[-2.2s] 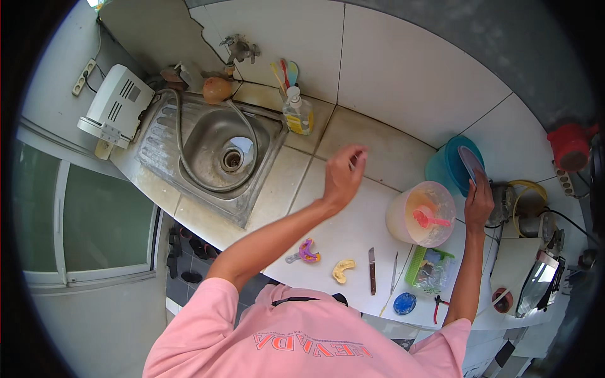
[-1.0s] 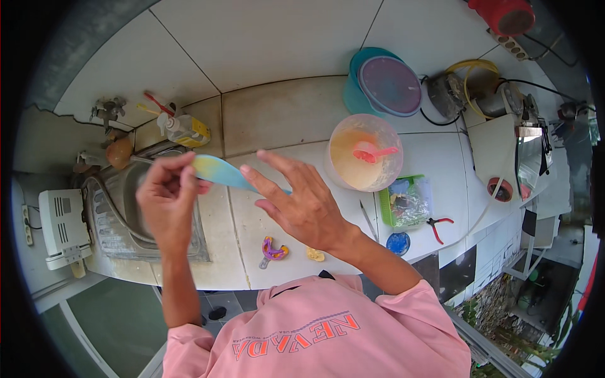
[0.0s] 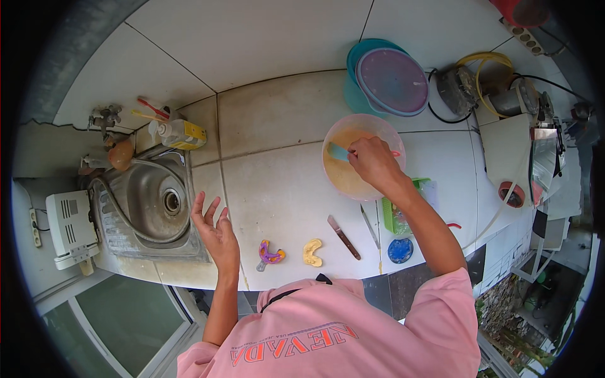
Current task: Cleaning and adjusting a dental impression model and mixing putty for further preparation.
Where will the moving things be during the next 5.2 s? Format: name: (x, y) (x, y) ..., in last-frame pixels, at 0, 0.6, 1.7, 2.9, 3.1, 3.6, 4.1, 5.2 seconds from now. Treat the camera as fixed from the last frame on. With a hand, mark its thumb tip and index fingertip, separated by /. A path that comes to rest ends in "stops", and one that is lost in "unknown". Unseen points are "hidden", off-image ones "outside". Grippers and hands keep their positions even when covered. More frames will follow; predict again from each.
blue plastic mixing spatula: (344, 155) (359, 180) (188, 226) (137, 267) (140, 279) (141, 276) (141, 273) (177, 194)
left hand: (223, 220)/(202, 195) (218, 190)/(253, 163) (162, 238)/(174, 216) (128, 270)/(129, 247) (131, 265)/(134, 241) (128, 268)/(131, 237) (126, 262)/(133, 231) (135, 286)/(139, 261)
right hand: (354, 155)/(352, 153) (379, 187)/(375, 174) (218, 228)/(207, 208) (148, 262)/(136, 259) (155, 277)/(143, 274) (148, 274)/(144, 266) (157, 272)/(148, 268) (187, 193)/(181, 184)

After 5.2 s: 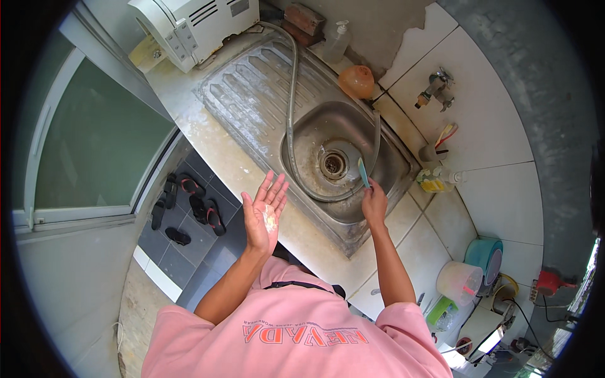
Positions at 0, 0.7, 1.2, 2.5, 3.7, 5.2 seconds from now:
blue plastic mixing spatula: (365, 178) (341, 242) (358, 249) (405, 296) (388, 301) (398, 313)
yellow plaster dental model: (403, 305) (403, 305) (403, 305) (403, 305) (403, 305) (421, 316)
thin metal carving tool: hidden (426, 311) (426, 311) (426, 311) (426, 311) (414, 318)
left hand: (241, 190)/(272, 172) (299, 168)/(338, 152) (319, 177)/(345, 168) (413, 258)/(434, 234) (377, 291)/(372, 288) (412, 316)/(423, 309)
right hand: (370, 187)/(371, 175) (354, 259)/(348, 241) (366, 266)/(363, 257) (409, 314)/(415, 302) (380, 307)/(388, 308) (406, 316)/(411, 315)

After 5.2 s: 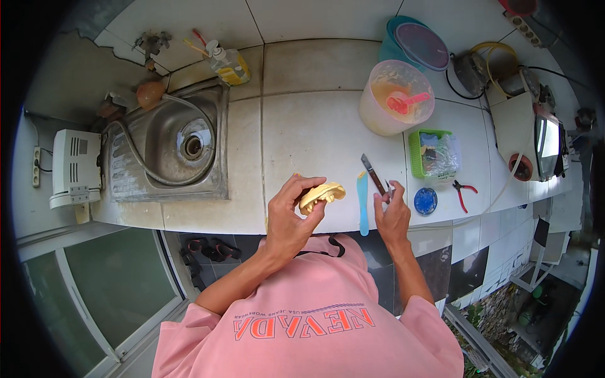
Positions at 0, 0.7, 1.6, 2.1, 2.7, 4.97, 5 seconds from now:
blue plastic mixing spatula: (363, 202) (358, 181) (319, 203) (324, 220) (321, 222) (301, 210) (301, 210)
yellow plaster dental model: (321, 196) (317, 200) (312, 227) (313, 253) (310, 256) (297, 245) (297, 245)
thin metal carving tool: (389, 193) (384, 207) (437, 245) (392, 258) (378, 258) (358, 308) (358, 308)
left hand: (319, 204)/(324, 184) (319, 200)/(324, 179) (325, 232)/(332, 200) (320, 263)/(334, 231) (322, 264)/(328, 232) (318, 248)/(310, 212) (318, 248)/(310, 212)
right hand: (379, 198)/(386, 190) (359, 201)/(367, 200) (434, 232)/(428, 188) (364, 232)/(386, 215) (347, 232)/(357, 221) (326, 280)/(341, 280) (326, 280)/(340, 282)

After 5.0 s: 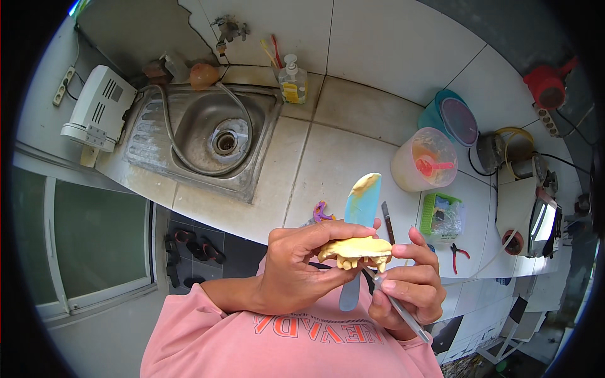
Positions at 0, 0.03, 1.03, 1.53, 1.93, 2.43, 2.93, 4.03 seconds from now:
blue plastic mixing spatula: (357, 227) (357, 227) (350, 214) (345, 211) (348, 217) (349, 216) (353, 248) (361, 241)
yellow plaster dental model: (356, 251) (356, 251) (347, 247) (342, 244) (351, 244) (351, 243) (355, 255) (352, 271)
thin metal carving tool: (397, 306) (397, 306) (396, 296) (406, 294) (389, 301) (392, 304) (399, 262) (408, 269)
left hand: (358, 262)/(366, 229) (358, 262)/(366, 229) (339, 254)/(356, 223) (345, 252)/(354, 225) (356, 256)/(353, 225) (357, 255)/(356, 226) (358, 262)/(360, 236) (355, 282)/(367, 249)
right hand: (364, 287)/(384, 285) (363, 287)/(383, 286) (364, 282)/(379, 278) (369, 290)/(397, 278) (352, 289)/(378, 282) (354, 298)/(382, 290) (378, 252)/(398, 249) (381, 254)/(401, 245)

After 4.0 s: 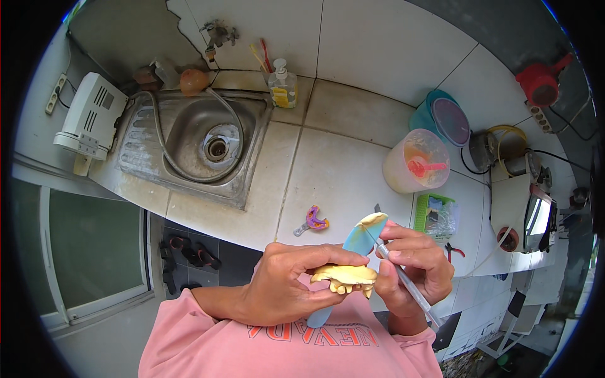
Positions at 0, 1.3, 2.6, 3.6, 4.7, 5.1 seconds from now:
blue plastic mixing spatula: (354, 248) (343, 241) (340, 249) (342, 233) (344, 237) (343, 246)
yellow plaster dental model: (346, 278) (341, 268) (338, 263) (345, 257) (343, 257) (342, 252)
thin metal carving tool: (402, 275) (383, 319) (403, 281) (380, 312) (416, 291) (414, 287)
left hand: (350, 288)/(361, 256) (349, 280)/(353, 249) (346, 271)/(347, 243) (356, 269)/(347, 238) (353, 270)/(350, 240) (351, 264)/(355, 236)
right hand: (375, 260)/(394, 251) (350, 308)/(374, 302) (375, 265)/(395, 266) (352, 301)/(374, 301) (401, 291)/(417, 280) (394, 278)/(413, 273)

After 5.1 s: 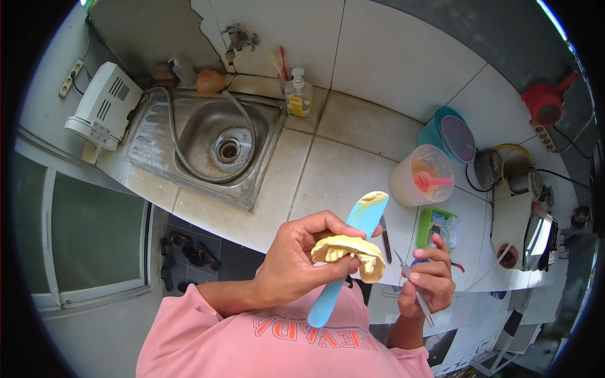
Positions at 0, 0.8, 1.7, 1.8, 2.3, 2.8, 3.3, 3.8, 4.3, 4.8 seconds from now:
blue plastic mixing spatula: (351, 248) (369, 239) (356, 239) (355, 239) (347, 254) (341, 246) (342, 232) (350, 244) (348, 242) (344, 243)
yellow plaster dental model: (350, 254) (349, 266) (344, 261) (345, 262) (348, 264) (340, 258) (335, 254) (337, 271) (335, 269) (332, 262)
thin metal carving tool: (416, 291) (405, 303) (427, 290) (422, 289) (418, 286) (416, 286) (411, 287) (404, 282) (407, 279) (394, 303)
left hand: (357, 265)/(363, 239) (346, 278)/(369, 249) (350, 275)/(363, 245) (351, 274)/(362, 247) (359, 276)/(362, 247) (351, 267)/(357, 240) (345, 265)/(350, 235) (345, 281)/(353, 254) (342, 278)/(353, 250) (341, 272)/(348, 243)
right hand: (398, 282)/(416, 278) (379, 301)/(398, 291) (411, 295)/(428, 278) (408, 289)/(426, 274) (404, 277)/(417, 268) (404, 277)/(416, 265) (395, 278)/(413, 265) (381, 265)/(400, 258) (385, 260)/(404, 254) (373, 316)/(394, 292)

